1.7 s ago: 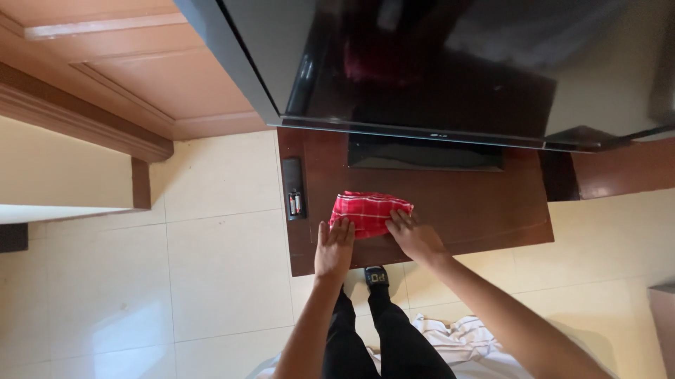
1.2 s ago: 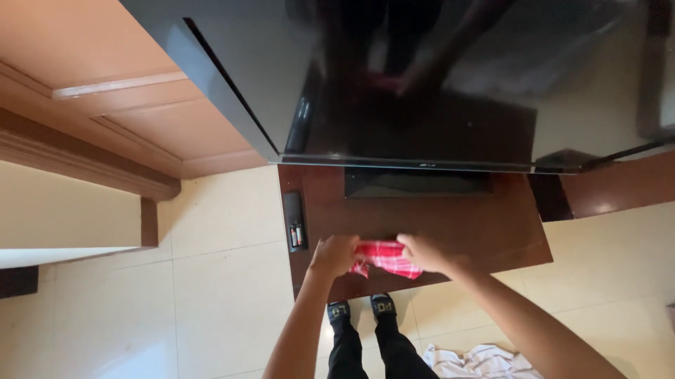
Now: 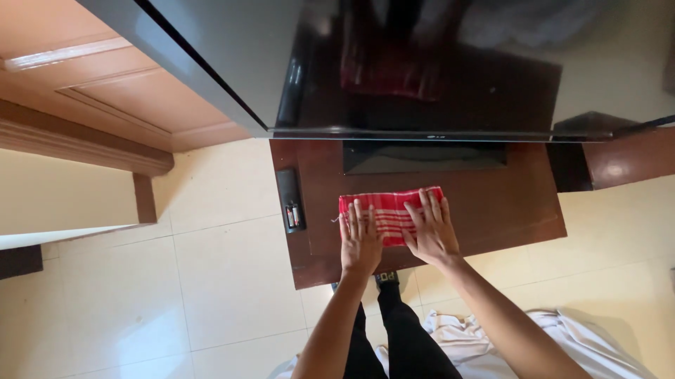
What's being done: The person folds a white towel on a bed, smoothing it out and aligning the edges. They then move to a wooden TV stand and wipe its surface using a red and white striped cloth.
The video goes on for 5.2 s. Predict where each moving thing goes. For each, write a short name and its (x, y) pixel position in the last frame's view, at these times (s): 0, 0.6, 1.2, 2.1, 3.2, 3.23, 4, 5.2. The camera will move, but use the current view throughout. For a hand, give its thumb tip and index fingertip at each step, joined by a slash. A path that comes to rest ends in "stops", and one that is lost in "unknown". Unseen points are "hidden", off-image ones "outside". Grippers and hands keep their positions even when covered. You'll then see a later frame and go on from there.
red and white striped cloth: (391, 218) (398, 228) (394, 242) (406, 249) (394, 251) stops
left hand: (384, 231)/(371, 205) (386, 232)/(371, 202) (389, 251)/(378, 222) (390, 262)/(376, 235) (381, 263)/(366, 237) (381, 264)/(367, 237) (381, 258)/(367, 230) (380, 257)/(367, 229)
right hand: (403, 227)/(409, 199) (405, 235)/(411, 201) (407, 252)/(412, 222) (410, 249)/(417, 227) (398, 252)/(411, 222) (399, 253)/(412, 224) (398, 249)/(413, 219) (394, 254)/(412, 227)

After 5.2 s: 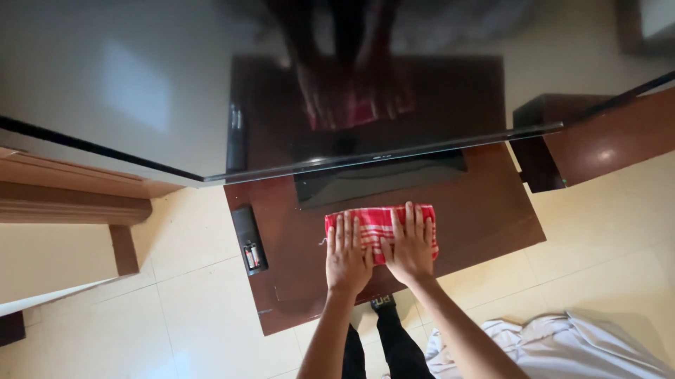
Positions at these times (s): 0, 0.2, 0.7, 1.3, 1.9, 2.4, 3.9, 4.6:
red and white striped cloth: (380, 236) (381, 234) (382, 234) (381, 236) (382, 238) (379, 229) (383, 238) (383, 308)
left hand: (369, 243)/(353, 217) (368, 244)/(351, 217) (371, 244)/(352, 217) (368, 245)/(351, 219) (370, 246)/(352, 220) (366, 241)/(360, 214) (365, 242)/(346, 220) (364, 317)/(365, 290)
right hand: (383, 238)/(398, 209) (384, 234)/(397, 205) (386, 236)/(396, 206) (384, 239)/(394, 210) (385, 245)/(396, 214) (380, 232)/(386, 205) (390, 238)/(395, 208) (396, 302)/(401, 287)

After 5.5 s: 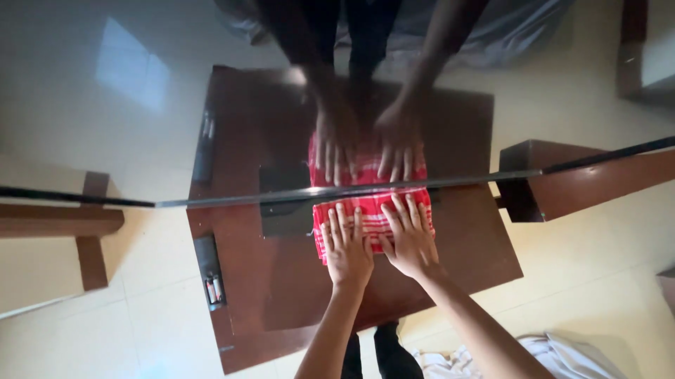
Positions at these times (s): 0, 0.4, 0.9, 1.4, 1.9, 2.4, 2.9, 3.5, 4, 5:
red and white striped cloth: (372, 224) (384, 204) (370, 184) (336, 146) (323, 152) (332, 164) (339, 185) (344, 299) (349, 311) (341, 286)
left hand: (368, 234)/(355, 208) (376, 215)/(365, 182) (361, 196)/(348, 170) (321, 153)/(315, 126) (314, 163)/(299, 137) (323, 175)/(308, 149) (334, 200)/(319, 170) (338, 314)/(323, 281) (345, 330)/(329, 298) (337, 303)/(322, 271)
right hand: (380, 234)/(386, 203) (389, 213)/(399, 174) (378, 197)/(384, 161) (342, 159)/(347, 123) (331, 164)/(330, 131) (341, 176)/(342, 141) (339, 184)/(350, 155) (347, 297)/(363, 262) (372, 299)/(382, 267) (358, 277)/(378, 241)

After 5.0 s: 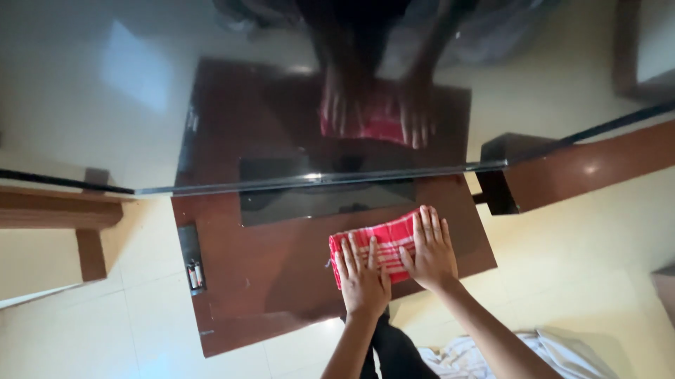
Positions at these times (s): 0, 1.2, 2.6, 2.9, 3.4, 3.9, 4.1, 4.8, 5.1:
red and white striped cloth: (387, 251) (391, 208) (384, 169) (387, 169) (393, 166) (392, 168) (391, 166) (391, 175) (385, 201)
left hand: (384, 266)/(370, 237) (390, 215)/(374, 190) (386, 177)/(364, 155) (394, 172)/(373, 146) (402, 169)/(387, 143) (383, 176)/(361, 153) (381, 175)/(361, 149) (382, 183)/(371, 157) (376, 208)/(366, 182)
right hand: (402, 244)/(420, 210) (405, 205)/(426, 171) (401, 165)/(416, 126) (403, 163)/(406, 131) (405, 162)/(407, 131) (406, 166)/(416, 134) (406, 165)/(419, 133) (407, 173)/(426, 140) (399, 198)/(418, 171)

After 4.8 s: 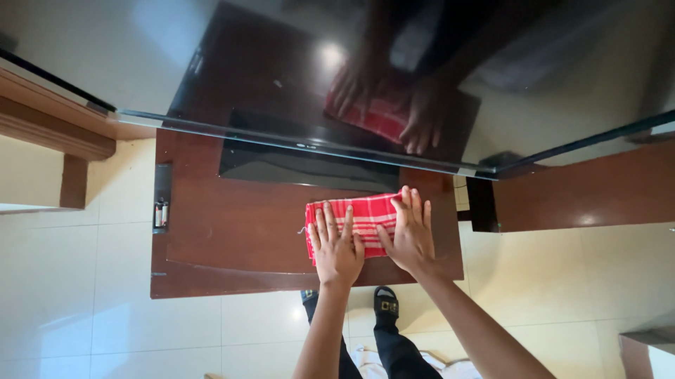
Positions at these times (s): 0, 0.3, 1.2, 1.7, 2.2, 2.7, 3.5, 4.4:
red and white striped cloth: (364, 226) (356, 252) (345, 302) (353, 292) (354, 295) (358, 290) (360, 242) (360, 240)
left hand: (355, 232)/(347, 206) (347, 258)/(339, 230) (336, 308)/(328, 279) (345, 299)/(337, 271) (346, 301)/(337, 273) (348, 296)/(341, 267) (349, 249)/(341, 220) (349, 247)/(340, 217)
right hand: (379, 226)/(398, 197) (370, 250)/(389, 225) (359, 304)/(376, 277) (369, 295)/(385, 267) (368, 296)/(385, 268) (370, 289)/(388, 262) (373, 242)/(389, 212) (374, 240)/(391, 216)

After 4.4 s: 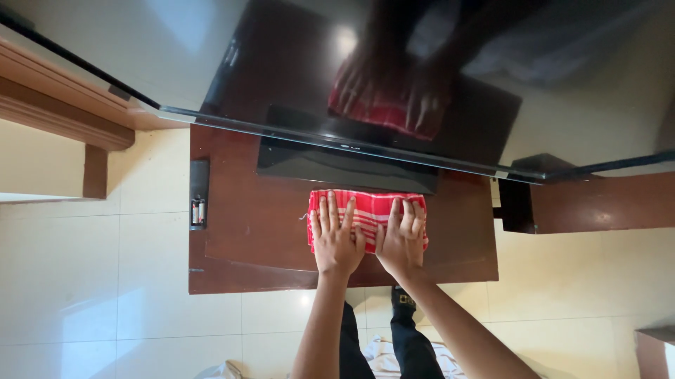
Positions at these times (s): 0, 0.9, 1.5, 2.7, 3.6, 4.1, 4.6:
red and white striped cloth: (367, 222) (354, 214) (351, 208) (348, 204) (326, 183) (332, 199) (357, 227)
left hand: (355, 227)/(349, 197) (344, 215)/(335, 185) (342, 213)/(333, 182) (331, 201)/(308, 177) (316, 185)/(294, 153) (328, 200)/(298, 179) (353, 229)/(327, 205)
right hand: (381, 223)/(400, 201) (367, 216)/(387, 192) (363, 212)/(370, 187) (359, 205)/(352, 186) (329, 199)/(331, 171) (340, 210)/(331, 187) (369, 236)/(364, 213)

